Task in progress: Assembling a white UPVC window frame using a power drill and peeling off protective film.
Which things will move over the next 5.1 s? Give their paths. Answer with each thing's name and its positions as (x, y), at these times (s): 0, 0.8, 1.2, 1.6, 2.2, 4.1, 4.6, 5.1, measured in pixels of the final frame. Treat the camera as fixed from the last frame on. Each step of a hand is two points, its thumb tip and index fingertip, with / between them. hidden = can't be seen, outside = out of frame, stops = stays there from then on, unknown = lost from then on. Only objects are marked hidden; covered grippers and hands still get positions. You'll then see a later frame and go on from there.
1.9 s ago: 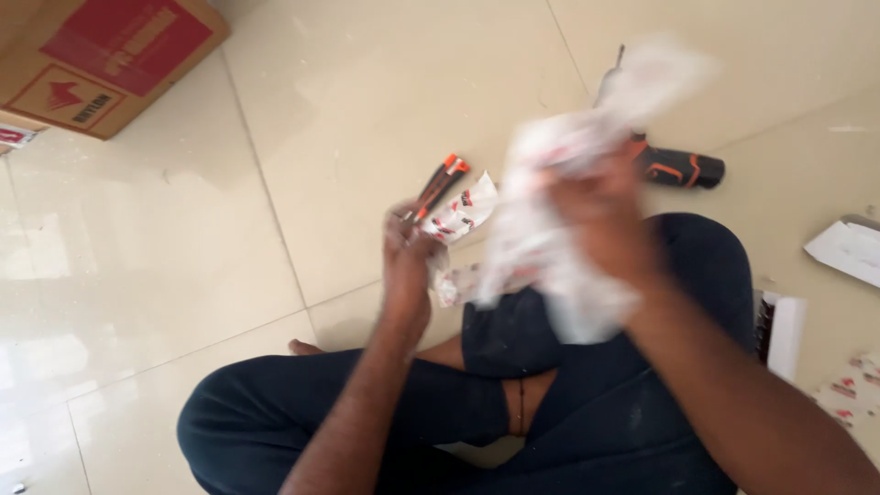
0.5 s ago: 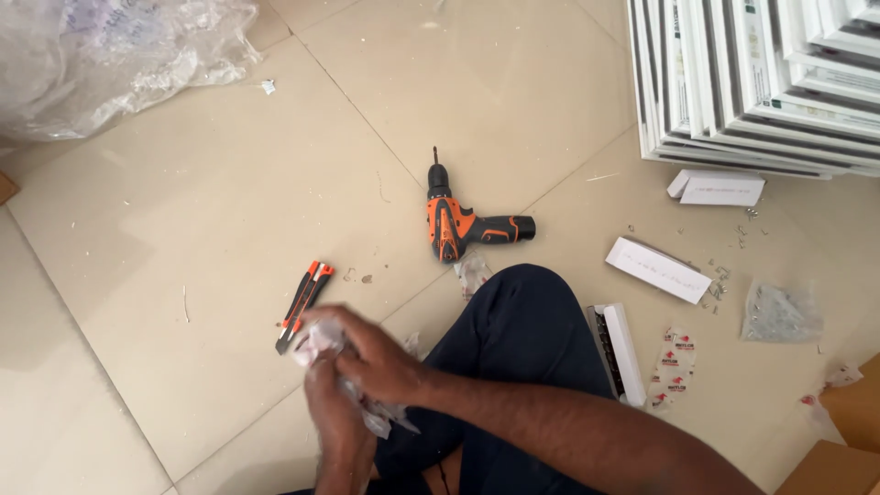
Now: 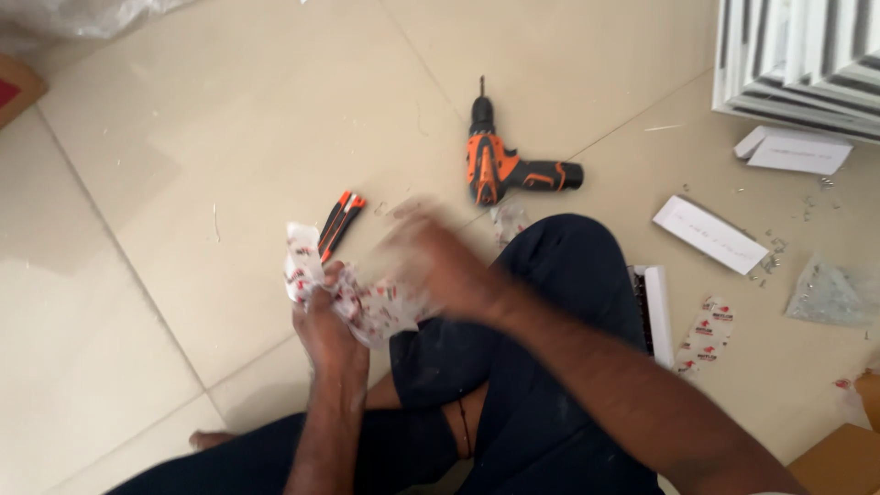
crumpled bunch of white and red printed plastic film: (337, 293) (340, 298) (350, 307) (324, 274) (314, 325) hidden hidden hidden
left hand: (328, 282)/(332, 264) (320, 284)/(299, 252) (352, 268)/(363, 287) (340, 272)/(335, 269) (329, 334)/(316, 333) (276, 254)/(263, 237) unknown
right hand: (404, 268)/(395, 236) (396, 250)/(389, 232) (387, 266)/(367, 250) (353, 270)/(359, 250) (368, 316)/(381, 307) unknown

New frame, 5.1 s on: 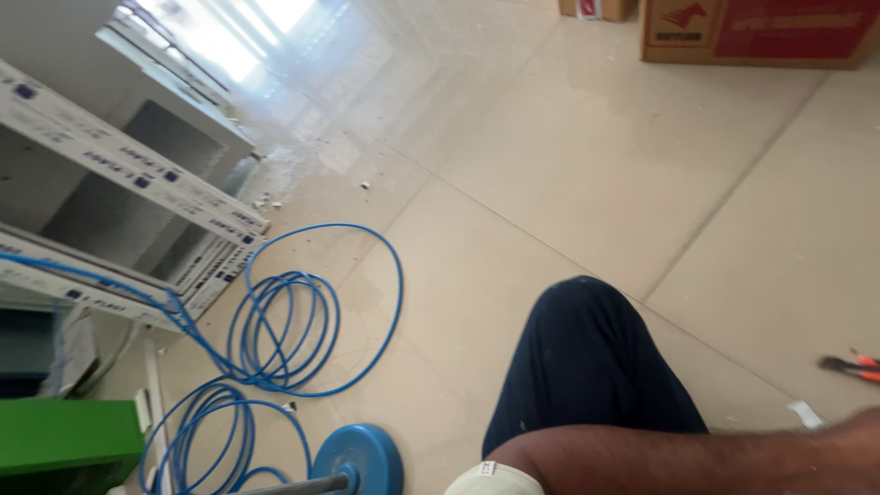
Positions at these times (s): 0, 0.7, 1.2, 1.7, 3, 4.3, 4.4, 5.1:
crumpled bunch of white and red printed plastic film: hidden (874, 389) outside outside outside outside outside outside
right hand: (795, 351)/(791, 324) outside outside outside outside outside outside outside

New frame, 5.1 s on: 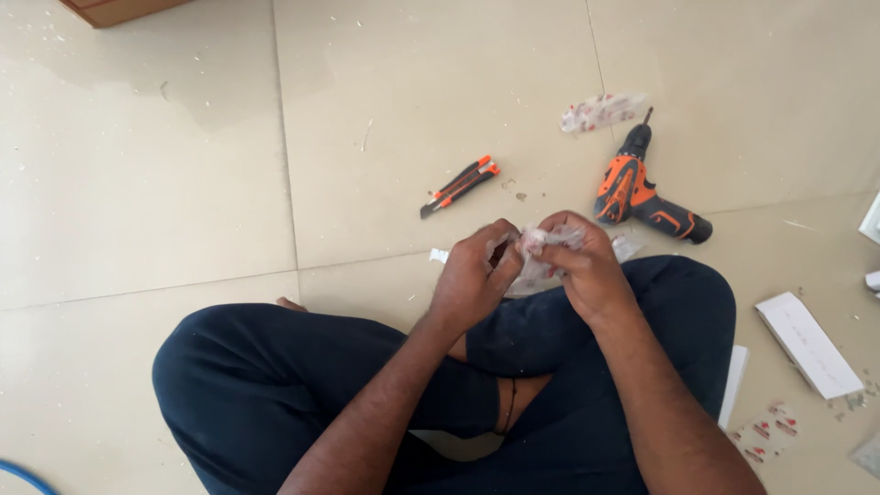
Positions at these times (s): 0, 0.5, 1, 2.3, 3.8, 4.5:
left hand: (522, 251)/(518, 245) (520, 253)/(521, 250) (524, 245)/(523, 226) (518, 255)/(518, 244) (522, 261)/(528, 210) (525, 260)/(528, 217)

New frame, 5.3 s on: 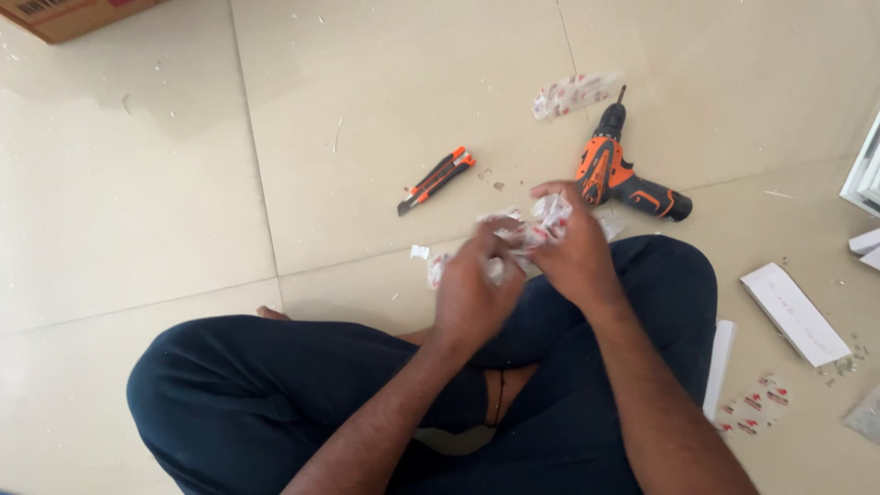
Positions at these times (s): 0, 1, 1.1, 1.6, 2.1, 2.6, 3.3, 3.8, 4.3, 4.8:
crumpled bunch of white and red printed plastic film: (533, 227) (503, 240) (511, 242) (504, 236) (502, 230) (475, 225) (446, 191) (482, 202) (514, 205) (495, 212)
strip of red-printed plastic film: (575, 95) (575, 95) (575, 95) (575, 95) (575, 95) (563, 132) (473, 249) hidden hidden hidden
left hand: (517, 263)/(517, 232) (500, 231)/(505, 226) (503, 234)/(509, 229) (500, 234)/(508, 231) (509, 248)/(515, 251) (468, 232)/(464, 233) (433, 189)/(432, 193) (463, 203)/(468, 196) (495, 213)/(501, 205) (486, 215)/(481, 195)
right hand: (516, 231)/(537, 193) (507, 244)/(519, 217) (510, 243)/(518, 235) (507, 242)/(502, 212) (510, 250)/(503, 206) (580, 129)/(579, 116) (493, 262)/(485, 253) (485, 214)/(487, 191) (503, 219)/(514, 208) (498, 220)/(503, 195)

